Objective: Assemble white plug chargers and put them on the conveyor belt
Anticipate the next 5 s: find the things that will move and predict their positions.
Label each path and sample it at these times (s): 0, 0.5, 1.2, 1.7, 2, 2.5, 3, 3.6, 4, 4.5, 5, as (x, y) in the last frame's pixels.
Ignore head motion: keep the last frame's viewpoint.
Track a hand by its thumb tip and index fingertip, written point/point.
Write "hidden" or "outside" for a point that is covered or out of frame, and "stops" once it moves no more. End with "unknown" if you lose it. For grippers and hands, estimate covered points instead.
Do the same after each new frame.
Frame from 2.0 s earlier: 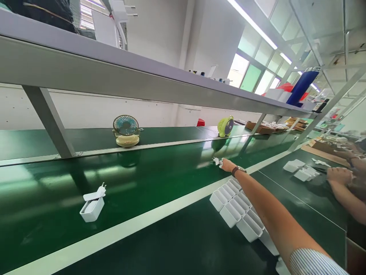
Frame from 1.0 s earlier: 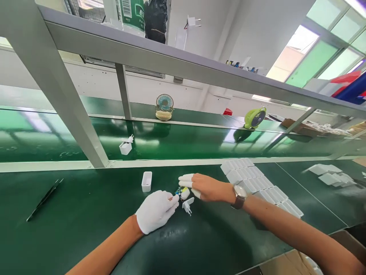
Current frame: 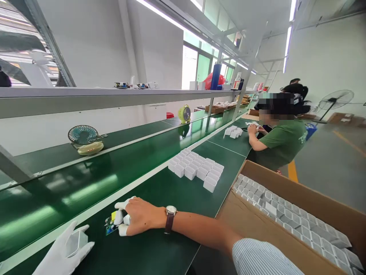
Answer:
circuit board with wired white plug cap: (116, 221) (118, 230) (116, 238) (109, 237) (105, 245) (104, 246) (104, 246) (103, 247) (104, 246) (103, 249) (94, 264)
white plastic charger housing: (78, 248) (77, 249) (90, 254) (103, 253) (106, 254) (106, 256) (107, 258) (106, 258) (106, 257) (111, 257) (107, 257)
right hand: (118, 225)/(119, 215) (118, 238)/(114, 223) (126, 239)/(112, 229) (122, 240)/(108, 227) (120, 248)/(102, 234) (119, 249)/(102, 236) (119, 251)/(101, 237) (118, 251)/(100, 237) (118, 251)/(101, 237) (116, 255)/(98, 241) (119, 235)/(105, 233)

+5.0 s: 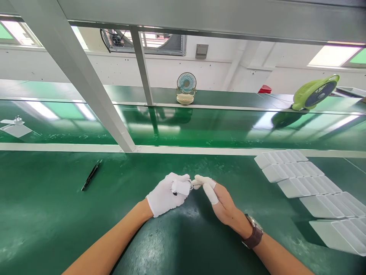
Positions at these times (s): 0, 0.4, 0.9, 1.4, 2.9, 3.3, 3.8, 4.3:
circuit board with wired white plug cap: (181, 188) (178, 181) (179, 180) (180, 180) (178, 179) (180, 181) (179, 179) (176, 180)
left hand: (187, 188)/(188, 186) (187, 182)/(184, 174) (190, 184)/(188, 174) (190, 185)/(189, 173) (179, 196)/(182, 198) (178, 196)/(182, 196) (179, 196)/(181, 197) (178, 197)/(175, 190)
right hand: (206, 188)/(196, 177) (195, 197)/(186, 185) (197, 195)/(186, 186) (196, 199)/(186, 198) (195, 200)/(196, 207) (193, 198)/(196, 208) (192, 196)/(186, 191) (185, 193)/(177, 187)

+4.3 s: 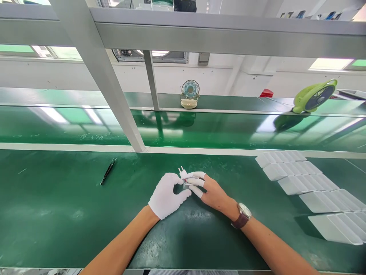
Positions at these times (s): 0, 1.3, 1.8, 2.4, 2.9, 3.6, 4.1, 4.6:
circuit board with wired white plug cap: (184, 175) hidden (191, 169) (190, 167) hidden hidden (191, 168) (189, 171)
white plastic charger housing: (187, 183) (190, 185) (191, 179) (190, 177) (190, 183) (190, 182) (191, 179) (191, 176)
left hand: (185, 190)/(183, 184) (192, 195)/(187, 173) (185, 185)/(185, 173) (189, 189)/(186, 173) (192, 193)/(186, 172) (192, 192)/(187, 172) (185, 184)/(183, 169) (183, 183)/(183, 171)
right hand: (193, 186)/(185, 180) (194, 182)/(185, 187) (199, 183)/(192, 176) (196, 182)/(191, 175) (196, 180)/(188, 181) (195, 182)/(186, 186) (198, 184)/(192, 175) (196, 182)/(189, 177)

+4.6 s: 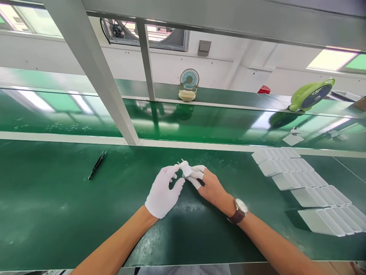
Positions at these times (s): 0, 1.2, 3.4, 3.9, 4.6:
circuit board with wired white plug cap: (185, 167) hidden (180, 179) (173, 134) (159, 122)
white plastic charger housing: (187, 173) (184, 179) (188, 183) (179, 137) (106, 122)
left hand: (178, 180)/(179, 167) (190, 191)/(181, 167) (187, 188)/(183, 179) (181, 139)/(173, 140) (178, 138)/(173, 136)
right hand: (192, 179)/(185, 173) (194, 180)/(186, 183) (201, 174)/(198, 167) (197, 178)/(197, 170) (196, 178)/(198, 168)

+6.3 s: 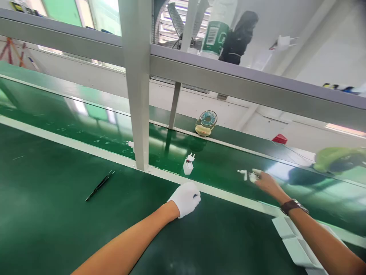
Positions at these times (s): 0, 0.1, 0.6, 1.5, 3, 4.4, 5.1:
circuit board with wired white plug cap: (250, 176) (241, 178) outside outside (226, 269) (228, 257) (224, 256)
white plastic charger housing: hidden hidden hidden (261, 247) (189, 226) (194, 233) (195, 239)
left hand: (198, 196)/(196, 202) (198, 195)/(198, 199) (203, 196)/(201, 194) (217, 234)/(214, 220) (190, 246)/(194, 205) (191, 243)/(198, 210) (193, 241)/(207, 217)
right hand: (247, 174)/(245, 171) (242, 180)/(237, 173) (244, 272)/(242, 243) outside/(265, 266) (222, 274)/(212, 247) (224, 267)/(221, 242) (221, 267)/(219, 243)

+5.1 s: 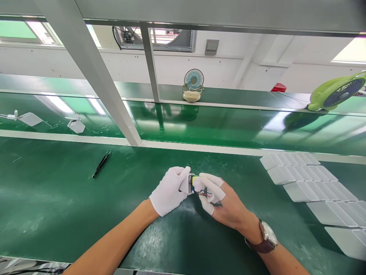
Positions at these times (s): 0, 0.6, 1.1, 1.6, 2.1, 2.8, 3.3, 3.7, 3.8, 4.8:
circuit board with wired white plug cap: (196, 184) (196, 184) (196, 185) (196, 185) (192, 180) (186, 174) (187, 173) (190, 173) stops
white plastic charger housing: (185, 184) (186, 185) (186, 186) (187, 186) (195, 185) (192, 182) (196, 182) stops
left hand: (185, 187)/(193, 167) (188, 187)/(196, 170) (190, 181)/(194, 184) (190, 185)/(198, 176) unknown
right hand: (206, 196)/(200, 180) (205, 196)/(199, 179) (205, 196)/(200, 179) (204, 197)/(198, 179) (207, 187)/(200, 179) (199, 191)/(193, 181) (206, 192)/(196, 188) (206, 192)/(204, 202) stops

